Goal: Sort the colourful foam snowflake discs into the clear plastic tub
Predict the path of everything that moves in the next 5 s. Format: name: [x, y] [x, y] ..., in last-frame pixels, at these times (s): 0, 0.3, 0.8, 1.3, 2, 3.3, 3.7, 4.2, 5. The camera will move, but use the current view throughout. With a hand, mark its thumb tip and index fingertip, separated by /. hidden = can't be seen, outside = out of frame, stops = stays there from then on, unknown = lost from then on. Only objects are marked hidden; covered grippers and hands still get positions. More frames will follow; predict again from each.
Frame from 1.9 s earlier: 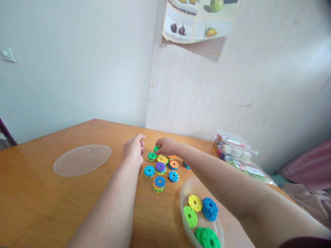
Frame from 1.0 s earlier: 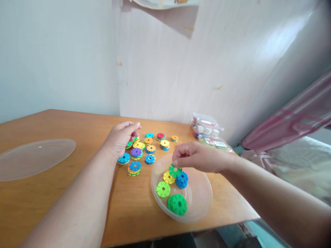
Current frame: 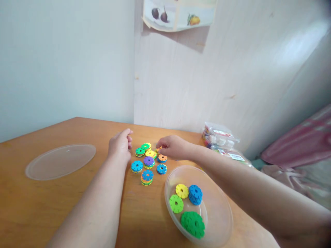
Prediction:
green foam snowflake disc: [145, 147] [145, 147] [145, 147] [165, 149] [197, 223] [197, 223] [197, 223] hidden hidden
green foam snowflake disc: [140, 152] [140, 152] [140, 152] [140, 152] [140, 152] [149, 146] [191, 186] [198, 221] [194, 222]
left hand: [131, 130]/[131, 133] [129, 130]/[130, 133] [129, 131]/[130, 134] [131, 131]/[131, 134] [135, 133]/[134, 135] [128, 132]/[129, 134] [139, 132]/[139, 134] stops
right hand: [162, 152]/[158, 150] [149, 152]/[144, 142] [146, 153]/[143, 146] [166, 149]/[167, 146] [197, 198]/[192, 200] [150, 154]/[150, 145] [198, 201]/[191, 185] [209, 223]/[195, 209] [201, 191]/[196, 188]

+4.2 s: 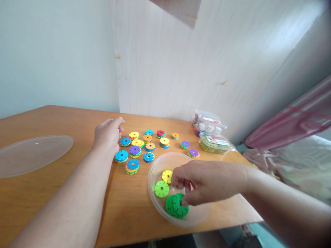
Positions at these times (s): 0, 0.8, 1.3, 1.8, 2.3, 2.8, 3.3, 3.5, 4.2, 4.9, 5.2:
blue foam snowflake disc: [125, 141] [125, 141] [125, 141] [125, 141] [125, 141] [124, 140] [137, 128] [173, 142] [185, 177] stops
left hand: [123, 120]/[123, 123] [121, 120]/[121, 122] [123, 119]/[122, 123] [128, 117]/[126, 121] [125, 144]/[123, 138] [125, 146]/[123, 143] [140, 133]/[137, 126] [173, 149]/[173, 141] [185, 176]/[186, 172] [134, 151]/[133, 147] [125, 161]/[125, 152]
right hand: [189, 205]/[178, 194] [183, 176]/[179, 174] [208, 143]/[212, 152] [197, 147]/[203, 156] [198, 144]/[201, 154] stops

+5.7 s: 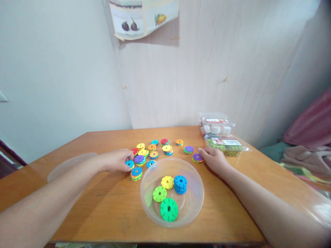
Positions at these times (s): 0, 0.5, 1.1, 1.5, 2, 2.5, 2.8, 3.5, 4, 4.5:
light blue foam snowflake disc: [130, 164] [132, 153] [180, 174] [181, 180] [181, 180] [181, 180] [181, 180] [181, 180] [181, 180] hidden
blue foam snowflake disc: [137, 172] [137, 172] [137, 172] [137, 172] [137, 172] [137, 172] [137, 172] [137, 171] [143, 155] [180, 178]
left hand: [130, 169]/[130, 165] [133, 160]/[134, 154] [177, 180]/[181, 177] [182, 185]/[184, 179] [178, 184]/[175, 181] [148, 157]/[150, 158] [134, 171]/[138, 166] [136, 176]/[136, 171] [143, 161]/[144, 155] [179, 183]/[180, 178]

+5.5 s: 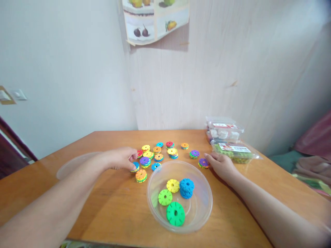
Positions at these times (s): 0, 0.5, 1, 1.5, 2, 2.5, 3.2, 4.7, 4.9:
blue foam snowflake disc: [135, 167] [134, 163] [169, 163] [189, 181] stops
blue foam snowflake disc: hidden hidden hidden [134, 165] [134, 165] [134, 165] [134, 165] [134, 163] [142, 162]
left hand: [135, 169]/[135, 164] [134, 168]/[135, 164] [168, 169]/[171, 163] [184, 177]/[185, 173] [152, 149]/[149, 150] [139, 162]/[141, 157] [134, 169]/[136, 165] [134, 168]/[134, 166] unknown
right hand: [205, 155]/[214, 165] [205, 156]/[213, 165] [206, 155]/[213, 165] [205, 155]/[213, 164] [206, 155]/[213, 165] [206, 155]/[214, 165] [207, 155]/[215, 165] [205, 150]/[204, 149] [216, 146]/[215, 151]

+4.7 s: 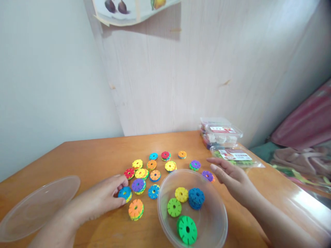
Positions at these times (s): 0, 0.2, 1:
blue foam snowflake disc: [125, 194] [136, 193] [196, 192]
right hand: [212, 167]/[207, 163] [222, 159]/[219, 163] [221, 163]/[220, 168]

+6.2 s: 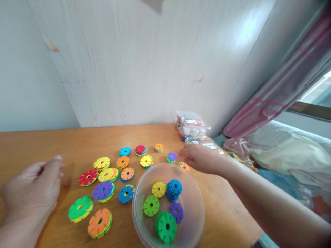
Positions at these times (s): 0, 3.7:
orange foam snowflake disc: [184, 167] [188, 161]
right hand: [187, 158]/[182, 158] [189, 165]/[185, 162]

